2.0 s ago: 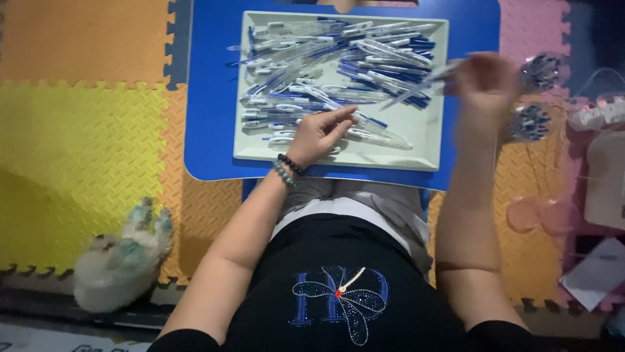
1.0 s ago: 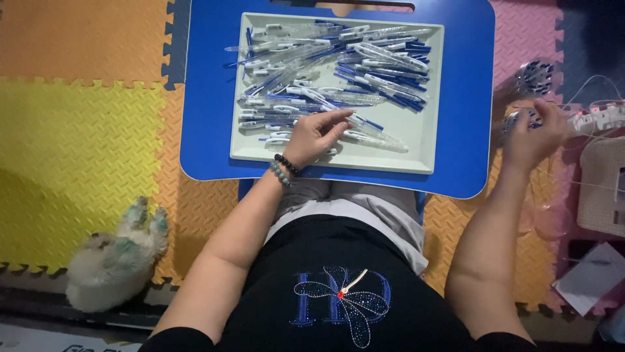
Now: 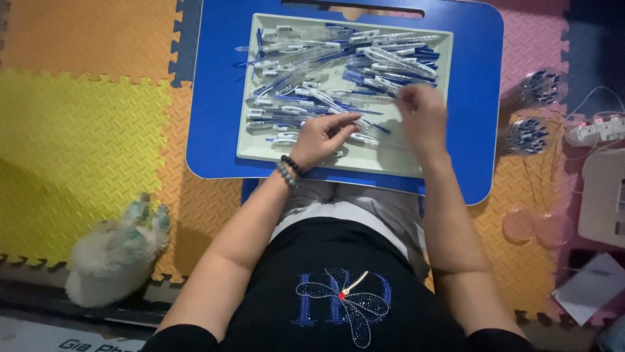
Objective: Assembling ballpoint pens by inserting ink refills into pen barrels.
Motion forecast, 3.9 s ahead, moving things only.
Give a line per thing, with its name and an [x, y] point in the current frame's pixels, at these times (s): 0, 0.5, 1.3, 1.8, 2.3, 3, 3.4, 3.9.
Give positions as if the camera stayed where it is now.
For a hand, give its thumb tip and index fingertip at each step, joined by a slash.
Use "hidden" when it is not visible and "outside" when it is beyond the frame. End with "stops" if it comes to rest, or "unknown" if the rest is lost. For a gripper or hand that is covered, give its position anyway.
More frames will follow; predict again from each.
clear pen barrel: hidden hidden [389, 88] [353, 97] [370, 98] [362, 94] [343, 87] [346, 88]
right hand: [396, 103]/[399, 98] [401, 91]/[402, 88] [399, 99]/[404, 92] [374, 88]/[380, 78] [390, 68]/[393, 60] [386, 77]/[386, 72] [376, 105]/[379, 103] [377, 112]/[378, 109]

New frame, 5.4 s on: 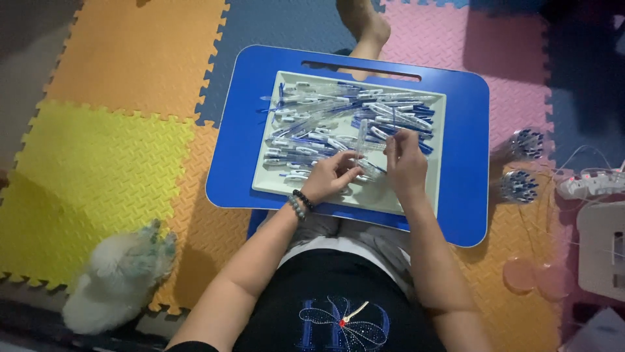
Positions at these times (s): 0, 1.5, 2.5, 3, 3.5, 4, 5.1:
clear pen barrel: [361, 139] [365, 139] [370, 140] [372, 140] [374, 144] [373, 142] [362, 136]
thin blue ink refill: [394, 127] [386, 139] [413, 120] [435, 95] [425, 93] [378, 132] hidden
right hand: [392, 140]/[395, 137] [384, 143]/[384, 145] [405, 128]/[410, 115] [423, 107]/[453, 76] [407, 108]/[438, 76] [386, 121]/[384, 108] [410, 154]/[411, 146]

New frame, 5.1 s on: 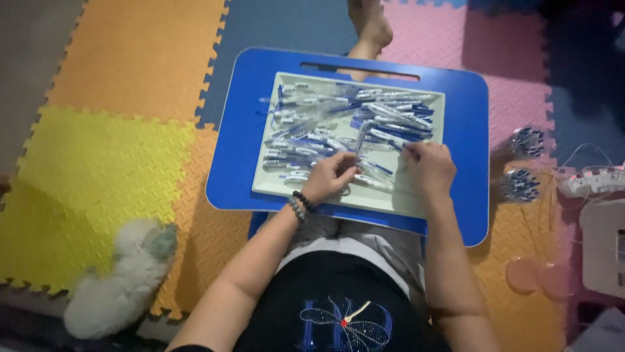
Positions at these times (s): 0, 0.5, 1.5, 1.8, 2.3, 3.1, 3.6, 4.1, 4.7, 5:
clear pen barrel: [360, 140] [360, 141] [361, 143] [364, 145] [367, 147] [372, 151] stops
short blue pen part: [402, 148] [397, 150] [406, 149] [393, 147] [409, 136] [395, 123] hidden hidden hidden hidden
right hand: [408, 157]/[409, 149] [405, 159]/[407, 157] [407, 161]/[413, 145] [394, 156]/[405, 130] [406, 140]/[412, 134] [393, 118]/[407, 108] [388, 121]/[402, 114] [384, 129]/[384, 116] [381, 127]/[389, 119] [384, 129]/[391, 120]

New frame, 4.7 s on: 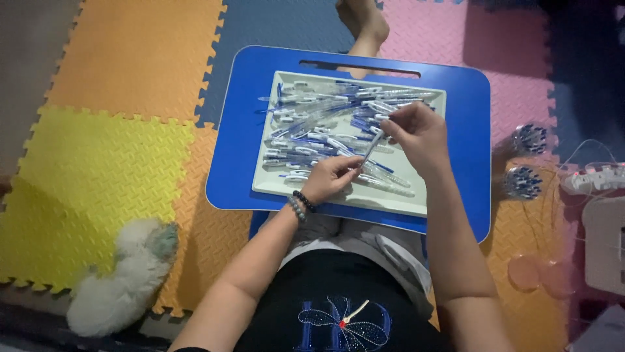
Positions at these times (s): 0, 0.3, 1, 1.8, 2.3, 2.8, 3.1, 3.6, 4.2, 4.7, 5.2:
right hand: [383, 124]/[392, 116] [387, 126]/[394, 118] [389, 124]/[397, 120] [394, 120]/[396, 114] [396, 123]/[399, 117] [396, 122]/[400, 115] [401, 115]/[404, 110] [399, 116]/[403, 111] [399, 116]/[403, 112] [400, 116]/[403, 111] [397, 120]/[399, 113]

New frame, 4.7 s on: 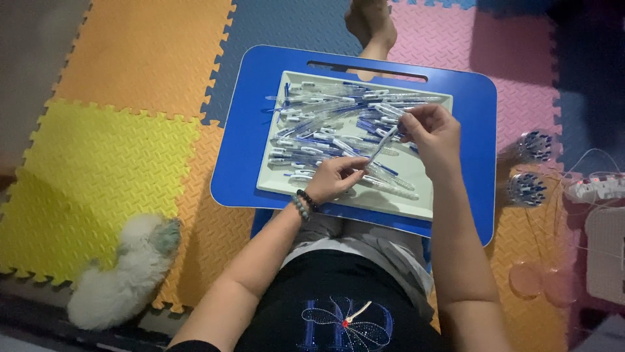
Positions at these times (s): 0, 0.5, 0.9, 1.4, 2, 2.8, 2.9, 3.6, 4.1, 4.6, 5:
clear pen barrel: [384, 144] [383, 144] [382, 143] [382, 145] [381, 142] [381, 146] [382, 145] [360, 145] [359, 135] [362, 137] [364, 139]
right hand: [406, 116]/[409, 111] [403, 119]/[405, 113] [400, 124]/[401, 118] [402, 125]/[399, 121] [397, 121]/[399, 119] [401, 123]/[400, 119] [401, 123]/[402, 118] [338, 108]/[334, 49] [438, 153]/[442, 150] [419, 164]/[423, 160] [409, 149]/[418, 140]

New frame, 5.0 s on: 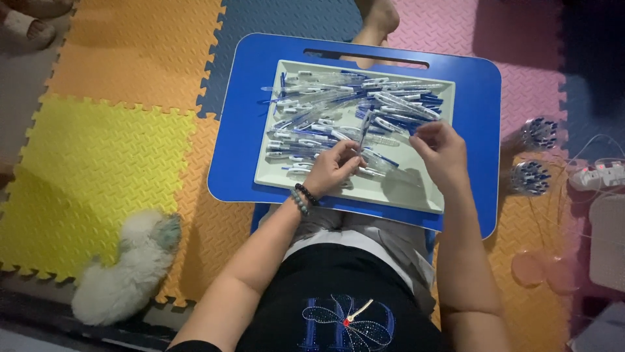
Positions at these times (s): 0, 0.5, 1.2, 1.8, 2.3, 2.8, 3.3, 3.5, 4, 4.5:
clear pen barrel: [364, 130] [382, 140] [545, 180] hidden hidden hidden hidden hidden hidden hidden
clear pen barrel with white clip: hidden hidden hidden hidden hidden hidden hidden hidden [374, 109] [394, 99]
right hand: [411, 139]/[420, 130] [392, 131]/[408, 102] [551, 179]/[553, 180] [380, 139]/[380, 137] [389, 149]/[382, 129] [372, 128]/[374, 126] [373, 133]/[375, 125] [379, 118]/[383, 114] [374, 116]/[375, 115] [385, 102]/[390, 94]

